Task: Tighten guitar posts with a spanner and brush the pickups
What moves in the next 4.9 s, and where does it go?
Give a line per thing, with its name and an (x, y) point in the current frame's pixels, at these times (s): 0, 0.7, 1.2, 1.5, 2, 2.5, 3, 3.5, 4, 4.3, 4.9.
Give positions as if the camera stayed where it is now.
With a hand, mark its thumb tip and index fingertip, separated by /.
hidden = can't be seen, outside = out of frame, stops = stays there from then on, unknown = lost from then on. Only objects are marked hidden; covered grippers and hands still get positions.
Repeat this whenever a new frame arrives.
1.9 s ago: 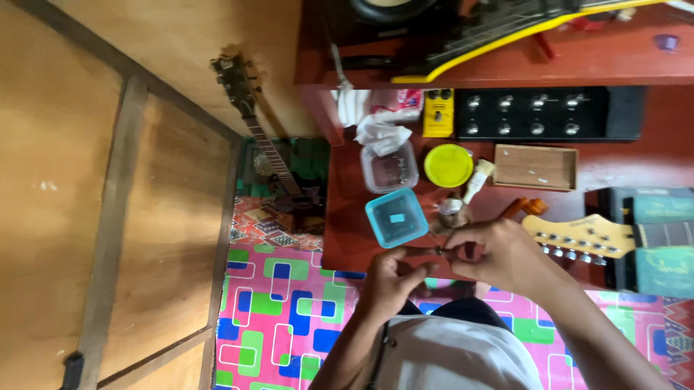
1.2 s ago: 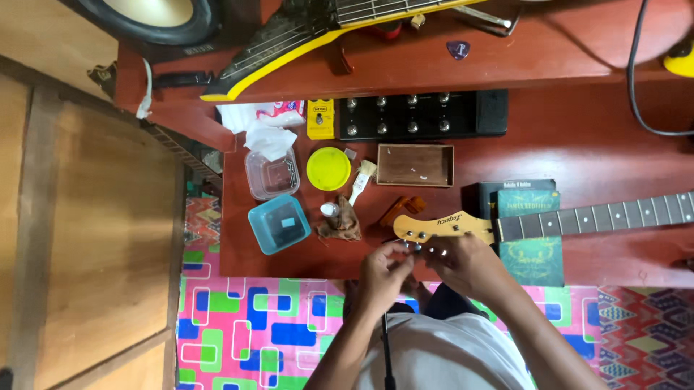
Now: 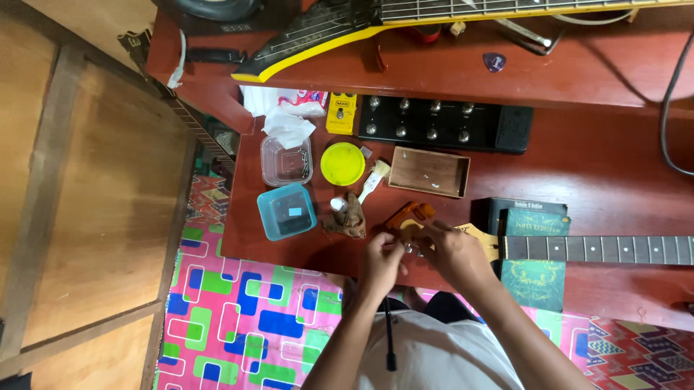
black Y-shaped socket spanner: (388, 320) (379, 347) (387, 327) (371, 310) (368, 271) (373, 274) (377, 272) (379, 278) (370, 273) (368, 270) (357, 266)
left hand: (405, 241)/(407, 243) (372, 261)/(376, 289) (380, 283)/(385, 298) (362, 267)/(368, 281) (357, 231)/(363, 240) (364, 236)/(370, 243) (370, 234)/(377, 241) (375, 241)/(383, 247) (372, 235)/(386, 238) (375, 232)/(390, 237) (370, 230)/(383, 237)
right hand: (416, 243)/(420, 243) (410, 244)/(430, 233) (409, 240)/(421, 230) (417, 249)/(422, 240) (414, 246)/(425, 238) (414, 249)/(424, 237) (412, 247)/(419, 235) (414, 251)/(423, 242) (423, 246)/(430, 247) (415, 237)/(422, 228) (414, 240)/(424, 232)

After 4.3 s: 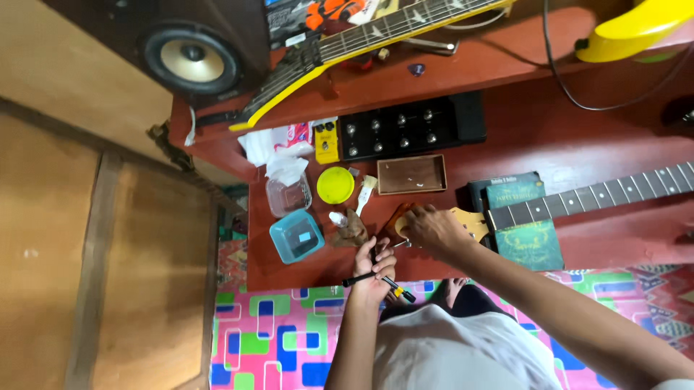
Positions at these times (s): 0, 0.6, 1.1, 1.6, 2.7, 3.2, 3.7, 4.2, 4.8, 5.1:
black Y-shaped socket spanner: (375, 273) (365, 272) (359, 279) (360, 275) (360, 234) (361, 225) (376, 218) (409, 235) (406, 224) (398, 224)
left hand: (374, 238)/(387, 238) (369, 237)/(381, 240) (364, 245)/(376, 247) (367, 243)/(378, 244) (367, 201)/(377, 197) (364, 192)/(373, 188) (377, 184)/(383, 180) (420, 196)/(436, 201) (396, 223)/(395, 232) (394, 210)/(396, 230)
right hand: (406, 230)/(411, 222) (405, 233)/(412, 224) (407, 235)/(417, 229) (405, 243)/(415, 232) (405, 232)/(417, 228) (404, 239)/(414, 235) (404, 243)/(408, 233) (416, 241)/(424, 239) (403, 235)/(394, 208) (408, 189)/(412, 190)

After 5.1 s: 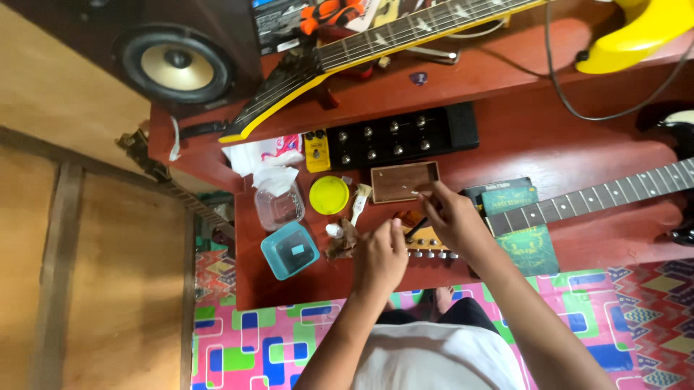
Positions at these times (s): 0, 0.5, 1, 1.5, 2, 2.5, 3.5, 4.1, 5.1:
black Y-shaped socket spanner: (406, 238) (418, 229) (412, 222) (402, 231) (424, 239) (407, 225) (344, 260) (355, 304) (370, 256)
left hand: (402, 224)/(403, 244) (446, 168)/(442, 187) (409, 242)/(402, 224) (385, 198)/(393, 209) (458, 181)/(467, 192) (397, 239)/(391, 223) (336, 191)/(348, 199) (329, 253)/(339, 251) (376, 273)/(367, 250)
right hand: (415, 202)/(418, 202) (417, 266)/(419, 258) (402, 229)/(438, 175) (439, 213)/(459, 232) (433, 236)/(440, 230) (396, 221)/(434, 168) (421, 257)/(418, 245) (391, 312)/(385, 280) (399, 272)/(405, 264)

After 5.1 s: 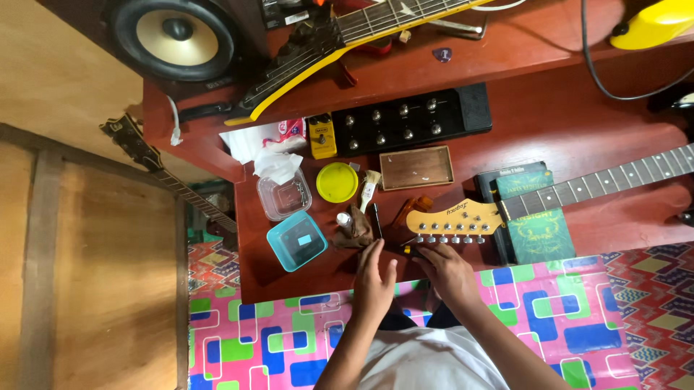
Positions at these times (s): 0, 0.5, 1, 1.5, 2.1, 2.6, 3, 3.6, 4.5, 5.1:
small white-handled brush: (369, 190) (369, 190) (369, 190) (363, 198) (446, 204) outside outside outside outside outside
crumpled brown cloth: (354, 230) (354, 230) (357, 227) (384, 232) (427, 241) (600, 162) (593, 127) (589, 137) stops
small clear spray bottle: (344, 220) (344, 220) (341, 219) (333, 227) (416, 254) (579, 164) (582, 139) (598, 167) (605, 171) (603, 175)
sunburst electric guitar: (645, 170) (645, 170) (645, 170) (645, 170) (645, 170) (645, 170) (645, 170) (632, 174) (642, 190) (651, 191)
left hand: (392, 262)/(382, 239) (357, 221)/(339, 204) (345, 219)/(338, 208) (335, 228)/(332, 216) (425, 243)/(420, 231) (597, 168)/(593, 167) (605, 140)/(600, 136) (642, 190)/(637, 159) (639, 201)/(648, 168) outside
right hand: (415, 260)/(419, 252) (404, 268)/(400, 257) (365, 228)/(364, 221) (356, 195)/(371, 202) (446, 225)/(439, 204) outside outside outside outside outside

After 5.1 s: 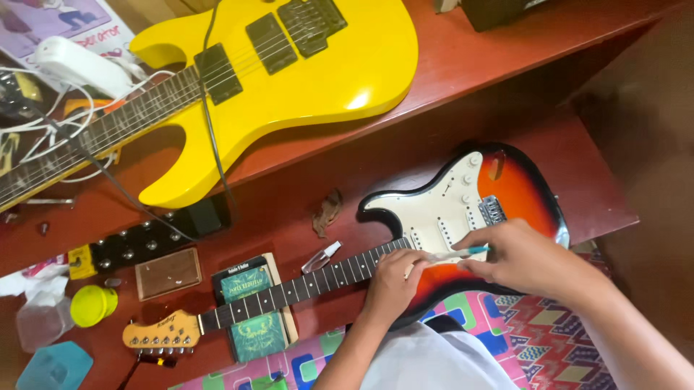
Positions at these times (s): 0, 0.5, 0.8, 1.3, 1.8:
small white-handled brush: (450, 256) (436, 241) (424, 240) (430, 245) (463, 195)
left hand: (422, 263)/(429, 259) (414, 265)/(411, 239) (396, 265)/(398, 241) (401, 264)/(403, 244) (463, 252)/(419, 226)
right hand: (461, 265)/(456, 250) (427, 258)/(423, 265) (425, 257)/(453, 256) (428, 262)/(428, 258) (456, 215)/(470, 221)

